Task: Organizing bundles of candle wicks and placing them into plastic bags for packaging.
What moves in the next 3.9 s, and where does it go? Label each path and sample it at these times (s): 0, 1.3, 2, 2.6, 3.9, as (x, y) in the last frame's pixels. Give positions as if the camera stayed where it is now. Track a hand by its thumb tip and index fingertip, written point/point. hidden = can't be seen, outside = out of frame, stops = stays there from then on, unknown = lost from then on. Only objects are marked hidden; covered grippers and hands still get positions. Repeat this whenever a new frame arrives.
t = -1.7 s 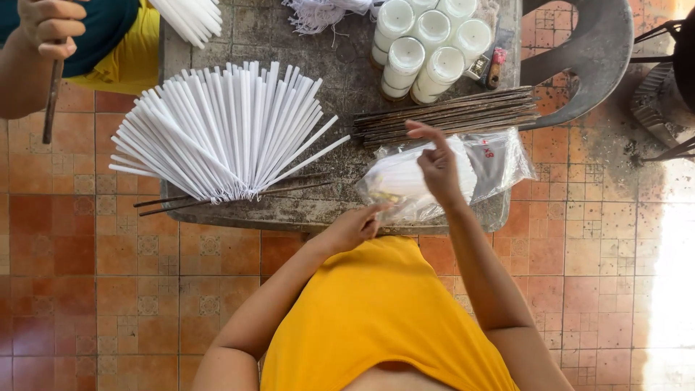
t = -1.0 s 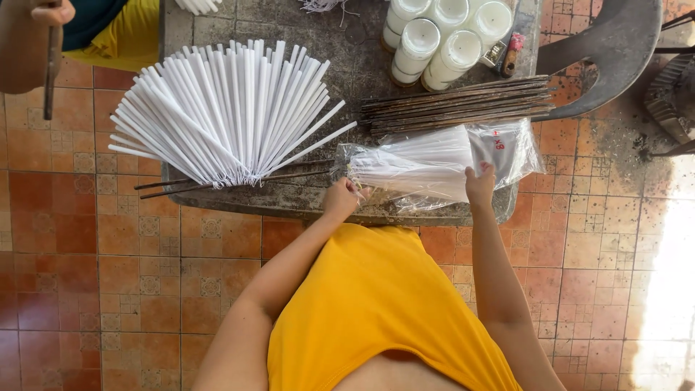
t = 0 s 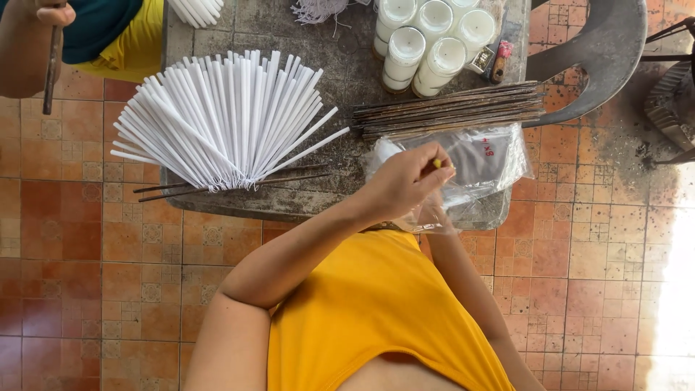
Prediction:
clear plastic bag of white candles: (407, 179) (392, 185) (386, 185) (436, 181) (394, 182)
yellow tie band: (437, 163) hidden (374, 157) (470, 153) hidden
left hand: (446, 173)/(445, 175) (383, 156)/(399, 136) (356, 163)/(349, 149) (410, 167)/(439, 127) (345, 177)/(337, 163)
right hand: (460, 166)/(438, 151) (413, 167)/(409, 145) (399, 165)/(395, 159) (494, 138)/(488, 126) (447, 151)/(453, 145)

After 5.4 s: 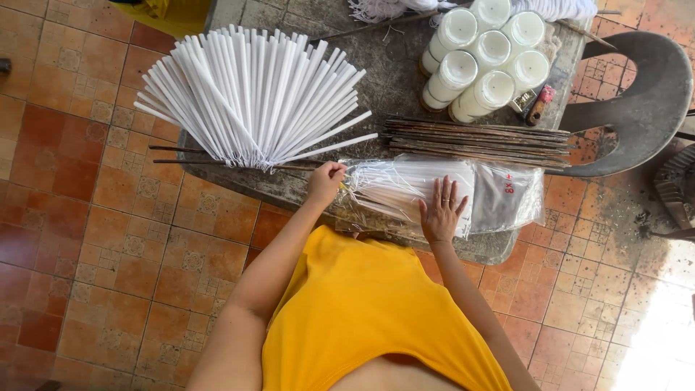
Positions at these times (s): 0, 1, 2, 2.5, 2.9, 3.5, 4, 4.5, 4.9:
clear plastic bag of white candles: (407, 193) (414, 170) (424, 186) (424, 191) (424, 191) (414, 191) (407, 192) stops
fanned bundle of white candles: (253, 98) (253, 98) (253, 98) (253, 98) (253, 98) (253, 98) (253, 98) (251, 96) (236, 92)
long wooden stick: (375, 25) (406, 11) (555, 231) (503, 156) (504, 159) (493, 187) stops
pair of thin dark rods: (244, 162) (244, 162) (244, 162) (244, 162) (244, 162) (244, 162) (244, 162) (244, 162) (226, 157)
left hand: (344, 174)/(345, 170) (380, 23)/(380, 18) (434, 249)/(430, 249) (421, 232)/(424, 228) (385, 196)/(389, 188) (378, 176)/(382, 171) (326, 173)/(324, 159) (249, 132)/(231, 103) (218, 179)/(189, 139)
right hand: (418, 201)/(437, 180) (423, 177)/(443, 163) (565, 218)/(562, 210) (490, 193)/(518, 188) (484, 195)/(513, 190) (447, 200)/(471, 192) (423, 191)/(446, 180) (316, 155)/(316, 161) (320, 145)/(352, 152)

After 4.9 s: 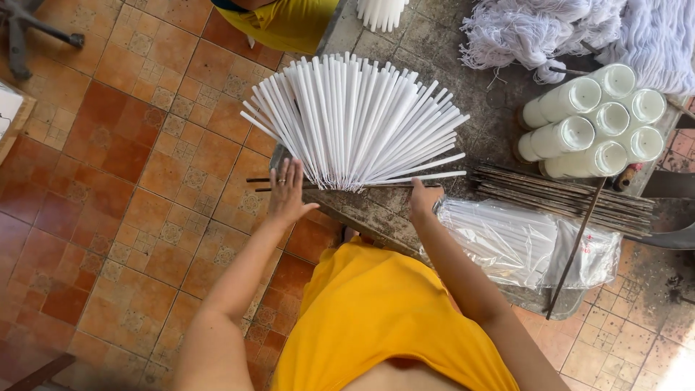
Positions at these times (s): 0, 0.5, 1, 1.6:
fanned bundle of white candles: (353, 122) (353, 122) (350, 119) (368, 91)
pair of thin dark rods: (339, 186) (332, 181) (320, 132) (320, 132)
left hand: (321, 203)/(303, 162) (314, 184)/(294, 163) (313, 140)/(277, 139) (344, 111)/(303, 95)
right hand: (412, 180)/(438, 190) (416, 185)/(419, 193) (424, 163)/(439, 177) (415, 129)/(423, 122)

